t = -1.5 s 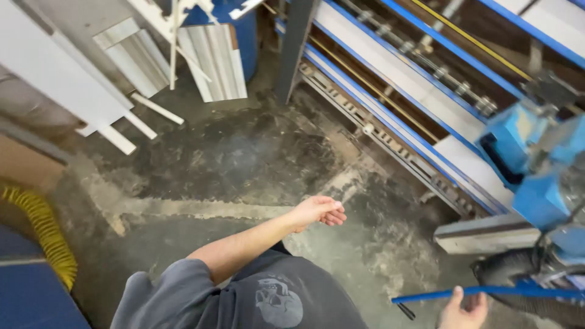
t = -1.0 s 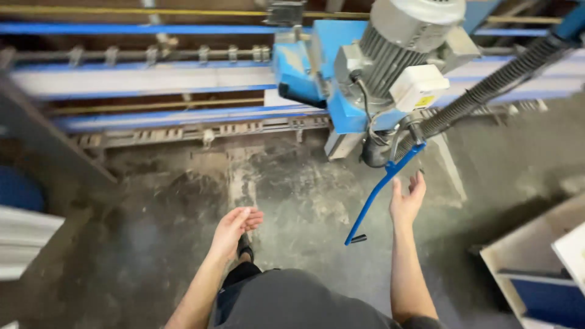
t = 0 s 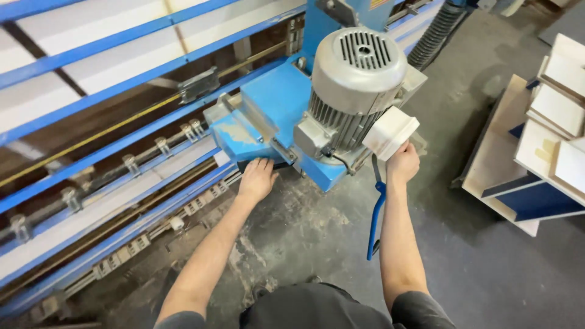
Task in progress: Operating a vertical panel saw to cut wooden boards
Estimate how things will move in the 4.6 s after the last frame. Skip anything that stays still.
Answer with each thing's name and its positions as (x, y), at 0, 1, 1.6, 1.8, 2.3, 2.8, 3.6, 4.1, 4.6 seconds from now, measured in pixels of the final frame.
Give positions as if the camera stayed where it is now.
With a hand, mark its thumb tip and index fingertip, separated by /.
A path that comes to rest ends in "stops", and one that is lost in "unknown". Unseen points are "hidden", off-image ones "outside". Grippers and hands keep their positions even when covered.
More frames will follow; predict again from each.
blue saw head with grey motor: (324, 114) (343, 96) (369, 82) (377, 85) (376, 85) (361, 69) (309, 102) (347, 80) (336, 80)
blue lever with black grip: (378, 208) (393, 189) (412, 176) (414, 168) (422, 143) stops
left hand: (277, 173)/(272, 161) (307, 145)/(298, 149) (326, 49)/(324, 49) (347, 33)/(339, 34) (381, 43)/(382, 39) (358, 26)/(357, 24) (280, 135)/(275, 142) (305, 120)/(303, 129) (296, 119)/(296, 128)
right hand: (407, 141)/(400, 150) (421, 120)/(414, 126) (440, 112)/(434, 118) (442, 112)/(441, 113) (440, 58)/(442, 58) (409, 25)/(405, 22) (387, 22)/(392, 17) (386, 36)/(390, 36) (408, 33)/(401, 27)

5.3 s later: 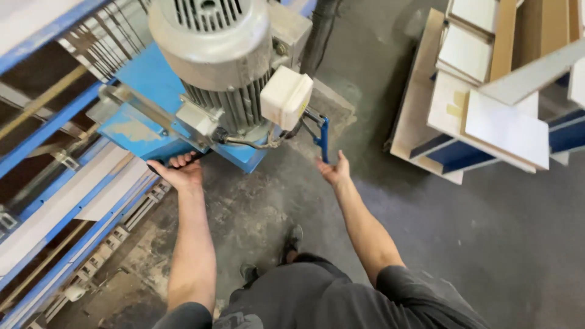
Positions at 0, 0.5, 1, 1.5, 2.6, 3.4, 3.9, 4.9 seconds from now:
blue saw head with grey motor: (201, 91) (206, 109) (216, 106) (222, 108) (226, 111) (219, 111) (230, 106) (219, 117)
blue lever with black grip: (324, 142) (399, 46) (406, 98) (386, 90) (370, 218) (333, 139) (294, 191) hidden
left hand: (150, 161)/(177, 168) (148, 165)/(175, 172) (167, 156)/(188, 163) (170, 169)/(192, 172) (158, 84)/(170, 95) (158, 141)/(153, 139) (11, 231)/(21, 231) (14, 195)/(10, 203)
right hand: (341, 150)/(324, 157) (436, 13)/(435, 20) (513, 110)/(497, 103) (465, 125)/(453, 154) (436, 199)/(430, 225) (315, 138)/(322, 137) (295, 180)/(293, 176) outside

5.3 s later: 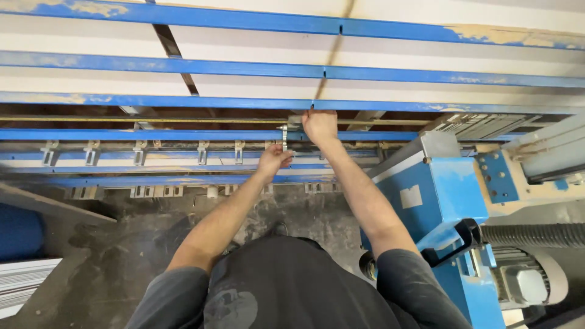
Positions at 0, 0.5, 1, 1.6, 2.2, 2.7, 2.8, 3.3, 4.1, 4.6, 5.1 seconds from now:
blue saw head with grey motor: (462, 238) (462, 238) (462, 238) (462, 238) (444, 232) (464, 228) (470, 221) (479, 214) (474, 226) (546, 268) (531, 250)
grey metal sliding length stop: (298, 128) (286, 128) (158, 126) (162, 138) stops
left hand: (292, 150)/(286, 148) (274, 146)/(274, 147) (157, 139)/(155, 140) (166, 163)/(167, 167) (323, 307)/(316, 305) outside outside outside outside outside outside
right hand: (305, 109)/(309, 113) (307, 123)/(308, 119) (187, 140)/(182, 119) (325, 276)/(329, 276) (435, 306)/(416, 314) (442, 309)/(426, 318) (442, 304)/(428, 306) outside (525, 217)/(518, 204) (519, 168)/(529, 148) (511, 151)/(515, 140)

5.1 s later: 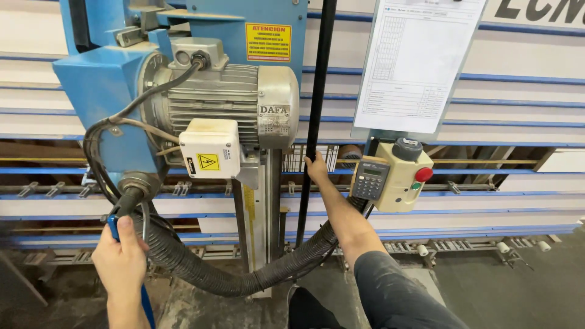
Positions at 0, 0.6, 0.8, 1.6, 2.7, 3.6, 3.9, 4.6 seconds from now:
blue saw head with grey motor: (160, 101) (163, 108) (198, 123) (161, 172) stops
blue lever with black grip: (144, 297) (151, 305) (135, 237) (126, 326) stops
left hand: (122, 217)/(137, 238) (129, 222)/(140, 242) (142, 230)/(140, 237) outside outside outside outside outside
right hand: (306, 156)/(313, 153) (309, 166)/(317, 164) (312, 169)/(321, 164) outside outside outside outside outside

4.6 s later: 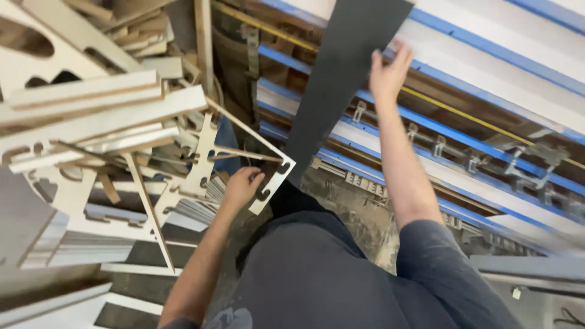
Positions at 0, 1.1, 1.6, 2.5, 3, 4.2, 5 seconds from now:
left hand: (262, 175)/(260, 171) (512, 258)/(495, 241) (499, 208)/(504, 176) outside outside outside outside
right hand: (378, 55)/(393, 44) (446, 255)/(460, 248) (484, 326)/(474, 321) outside outside outside outside

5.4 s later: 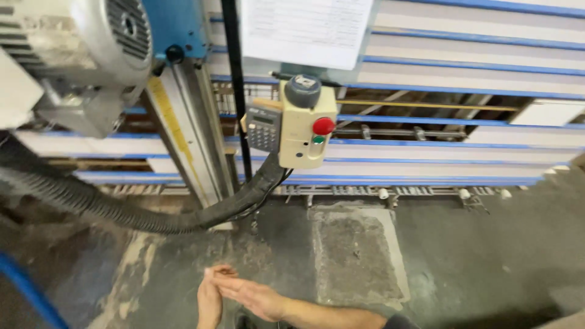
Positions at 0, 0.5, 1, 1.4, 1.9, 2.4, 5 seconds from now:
grey metal sliding length stop: (11, 101) (11, 101) (11, 101) (11, 101) (11, 101) (25, 103) hidden
left hand: (207, 273)/(232, 271) outside outside outside outside (20, 97)/(21, 100) unknown
right hand: (240, 292)/(216, 279) outside outside outside (14, 205)/(23, 208) (30, 149)/(32, 156) (39, 101)/(44, 102)

